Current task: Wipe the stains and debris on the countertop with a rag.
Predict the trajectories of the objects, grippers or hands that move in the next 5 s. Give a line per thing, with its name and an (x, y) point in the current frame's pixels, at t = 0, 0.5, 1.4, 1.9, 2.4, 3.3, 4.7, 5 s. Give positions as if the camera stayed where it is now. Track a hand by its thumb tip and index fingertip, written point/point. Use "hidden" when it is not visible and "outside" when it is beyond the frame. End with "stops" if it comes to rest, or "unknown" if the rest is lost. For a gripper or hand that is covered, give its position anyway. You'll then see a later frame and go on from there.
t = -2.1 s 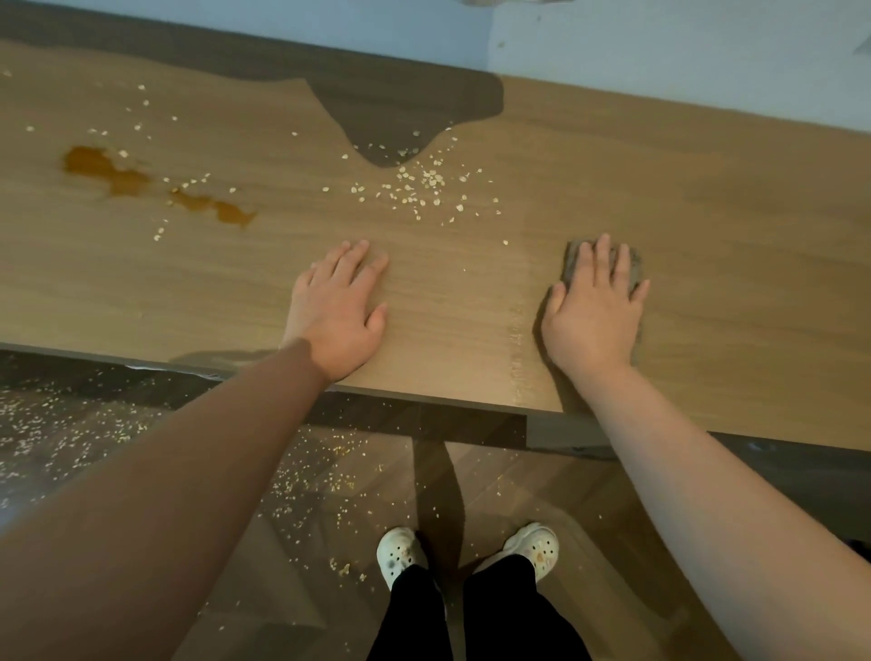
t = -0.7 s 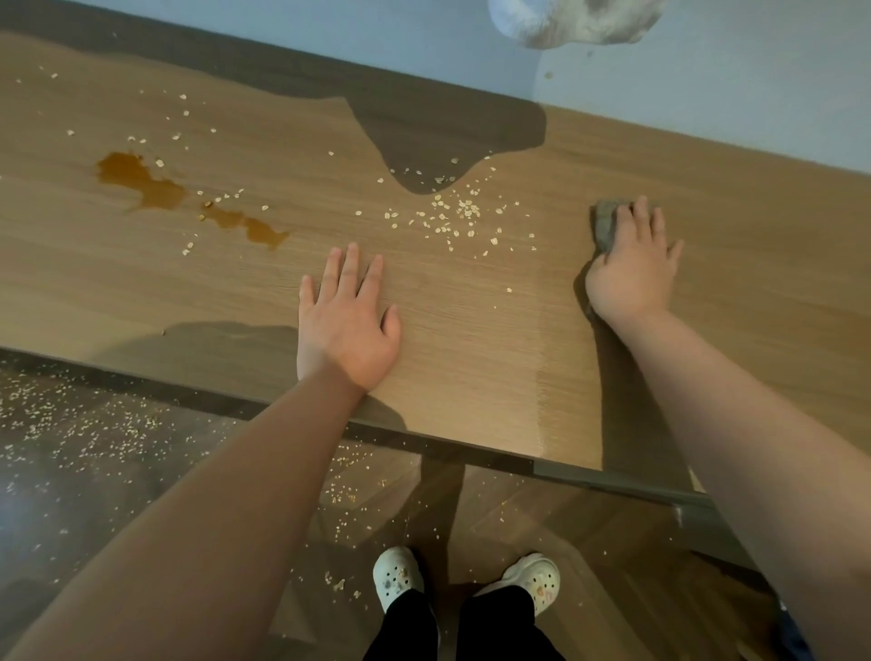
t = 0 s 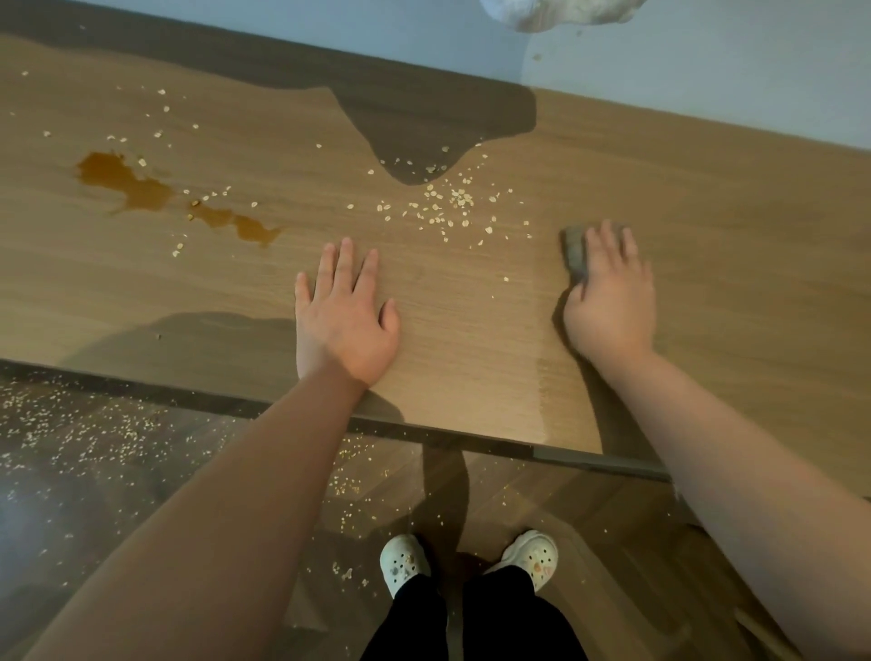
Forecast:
gray folded rag: (591, 256) (580, 173) (485, 148) (489, 185) (507, 197) (547, 243) (536, 327) (494, 327)
left hand: (387, 293)/(366, 242) (380, 294)/(342, 239) (383, 280)/(345, 229) (384, 282)/(347, 232) (383, 280)/(346, 232) (379, 287)/(352, 230) (283, 302)/(274, 245) (261, 298)/(244, 249)
right hand: (584, 278)/(601, 223) (578, 192)/(591, 141) (503, 169)/(472, 127) (522, 200)/(477, 168) (538, 215)/(499, 177) (534, 276)/(544, 217) (521, 360)/(549, 307) (465, 353)/(503, 301)

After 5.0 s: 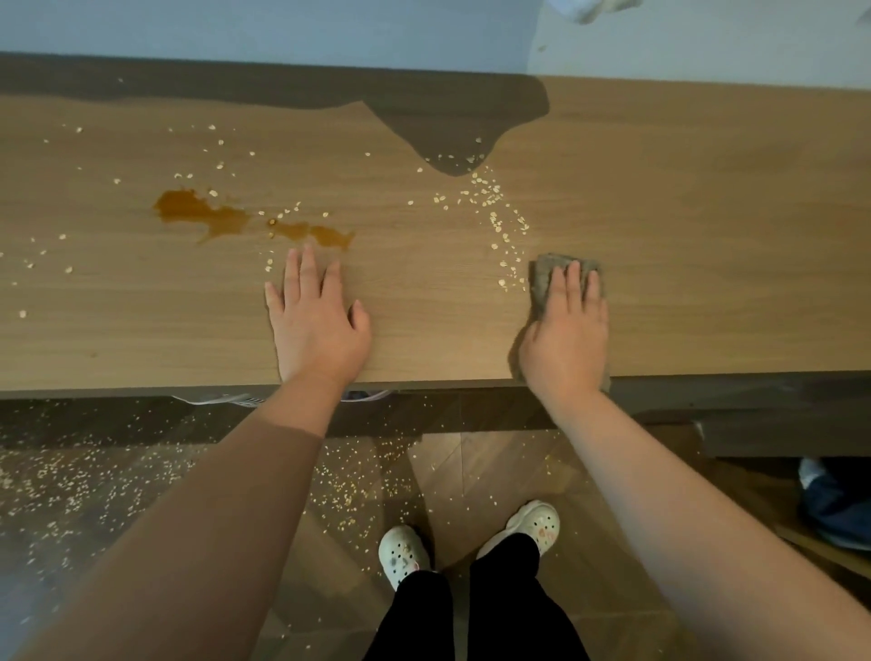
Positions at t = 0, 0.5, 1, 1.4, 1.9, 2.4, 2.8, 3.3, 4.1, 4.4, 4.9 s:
gray folded rag: (563, 285) (570, 218) (555, 176) (544, 155) (473, 175) (490, 194) (444, 125) (460, 142) (534, 174) (541, 191) (558, 215)
left hand: (354, 297)/(327, 257) (348, 294)/(288, 259) (349, 289)/(288, 256) (366, 279)/(289, 253) (361, 281)/(288, 252) stops
right hand: (542, 313)/(567, 262) (567, 239)/(576, 195) (542, 199)/(556, 154) (543, 177)/(547, 131) (503, 188)/(463, 164) (527, 205)/(484, 184) (463, 138)/(433, 110) (485, 156)/(448, 132) (536, 200)/(526, 154) (557, 213)/(537, 171) (559, 247)/(554, 197)

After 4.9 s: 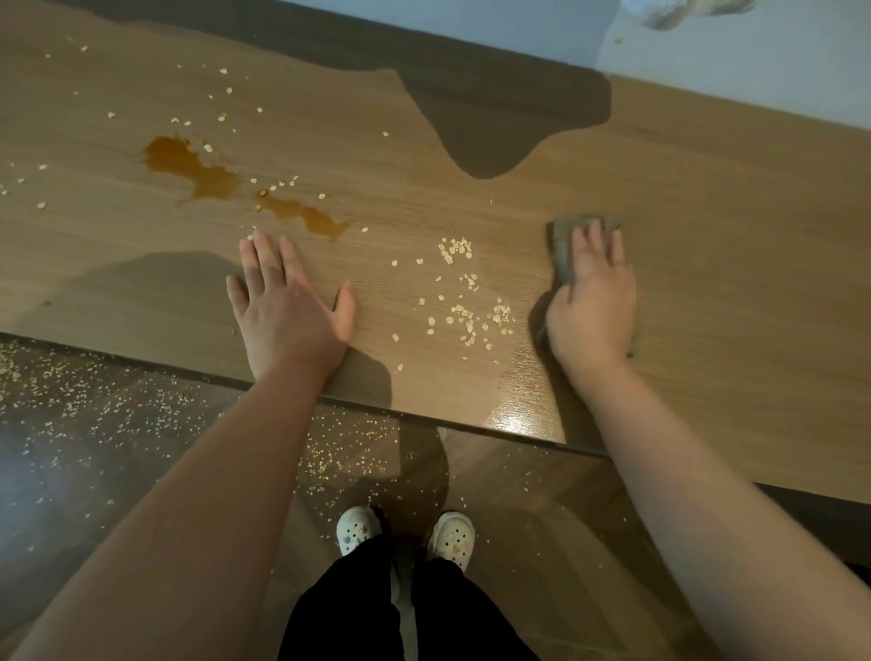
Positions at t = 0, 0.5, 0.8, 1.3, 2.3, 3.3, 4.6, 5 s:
gray folded rag: (581, 248) (526, 289) (562, 304) (527, 298) (456, 242) (542, 280) (399, 233) (322, 327)
left hand: (341, 281)/(270, 234) (340, 277)/(269, 232) (342, 279)/(272, 232) (223, 302)/(211, 236) (232, 303)/(212, 230) stops
right hand: (573, 286)/(583, 226) (504, 322)/(528, 260) (522, 330)/(571, 281) (495, 325)/(538, 274) (466, 275)/(463, 216) (538, 309)/(553, 254) (414, 265)/(392, 209) (354, 371)/(310, 322)

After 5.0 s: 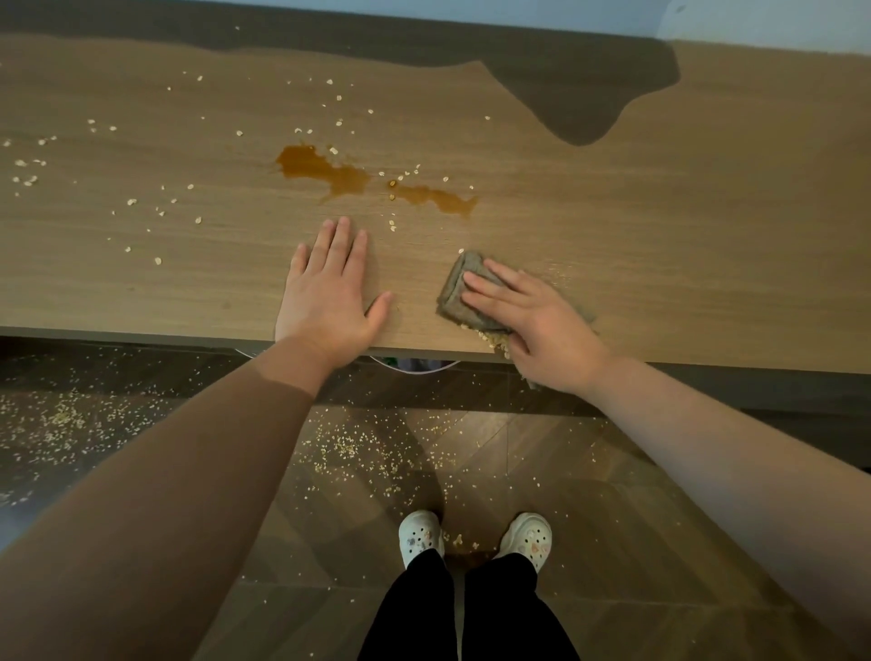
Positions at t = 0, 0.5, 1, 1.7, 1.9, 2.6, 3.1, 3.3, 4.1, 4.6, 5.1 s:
gray folded rag: (475, 293) (531, 260) (549, 251) (512, 255) (569, 234) (507, 229) (516, 200) (569, 159) (495, 139) (502, 125) (527, 151)
left hand: (387, 285)/(357, 222) (387, 285)/(357, 223) (387, 283)/(357, 221) (388, 283)/(357, 220) (388, 283)/(357, 221) (386, 279)/(356, 218) (324, 231)/(284, 188) stops
right hand: (510, 330)/(464, 290) (564, 290)/(533, 226) (538, 267)/(545, 219) (494, 281)/(504, 234) (554, 245)/(576, 208) (484, 248)/(502, 199) (514, 219)/(516, 171) (553, 177)/(579, 136) (512, 154)/(486, 120) (515, 141)/(495, 103) (503, 165)/(523, 133)

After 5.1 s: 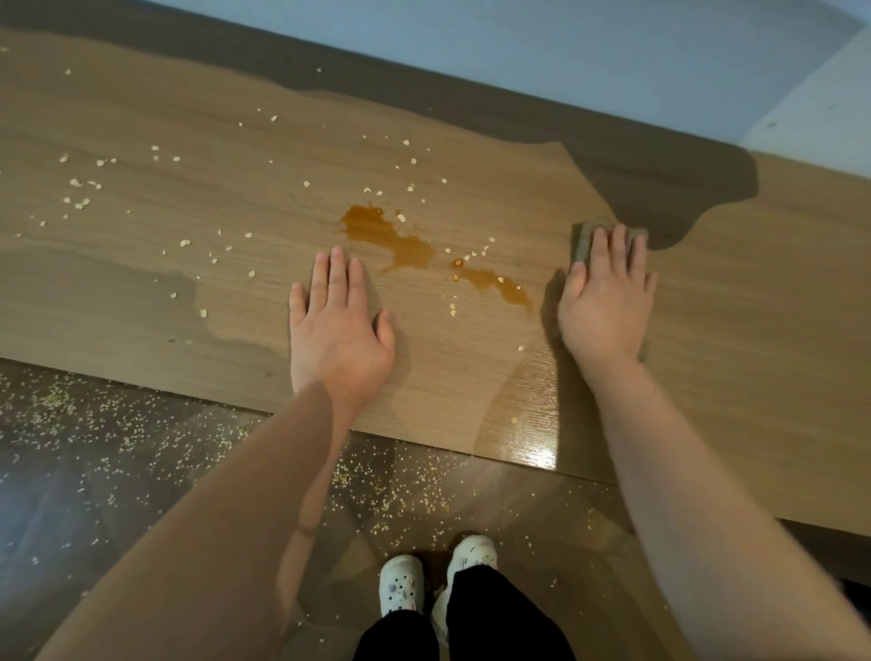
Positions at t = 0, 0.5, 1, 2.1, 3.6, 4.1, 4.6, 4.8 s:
gray folded rag: (602, 251) (537, 305) (593, 272) (607, 309) (540, 178) (504, 205) (500, 205) (461, 273)
right hand: (576, 263)/(598, 229) (511, 329)/(523, 281) (590, 286)/(593, 246) (599, 305)/(621, 264) (542, 189)/(523, 163) (520, 224)/(486, 201) (509, 225)/(478, 201) (477, 302)/(439, 284)

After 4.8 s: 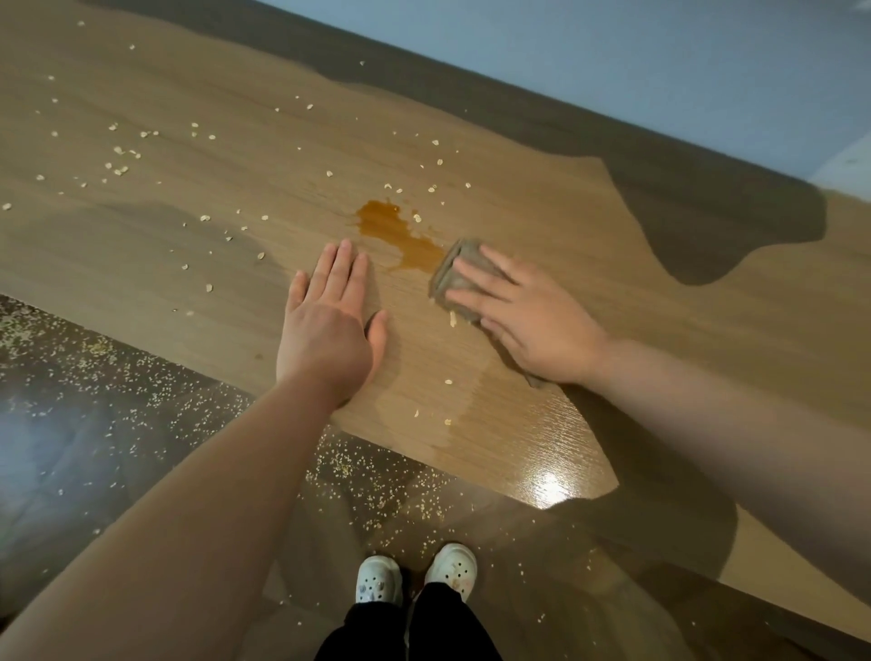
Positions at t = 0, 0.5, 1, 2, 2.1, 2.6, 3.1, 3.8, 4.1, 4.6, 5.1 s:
gray folded rag: (468, 282) (486, 310) (557, 307) (628, 278) (540, 306) (563, 343) (453, 330) (390, 384) (552, 350) (526, 291) (561, 277)
left hand: (380, 306)/(356, 245) (378, 302)/(354, 240) (380, 301)/(357, 242) (380, 300)/(357, 244) (381, 301)/(358, 244) (379, 302)/(358, 242) (333, 314)/(353, 259) stops
right hand: (479, 314)/(445, 290) (506, 340)/(472, 315) (571, 340)/(543, 303) (608, 301)/(614, 255) (547, 343)/(526, 298) (569, 378)/(555, 329) (456, 375)/(441, 321) (400, 437)/(370, 383) (541, 380)/(553, 323) (510, 311)/(528, 268) (525, 283)/(572, 259)

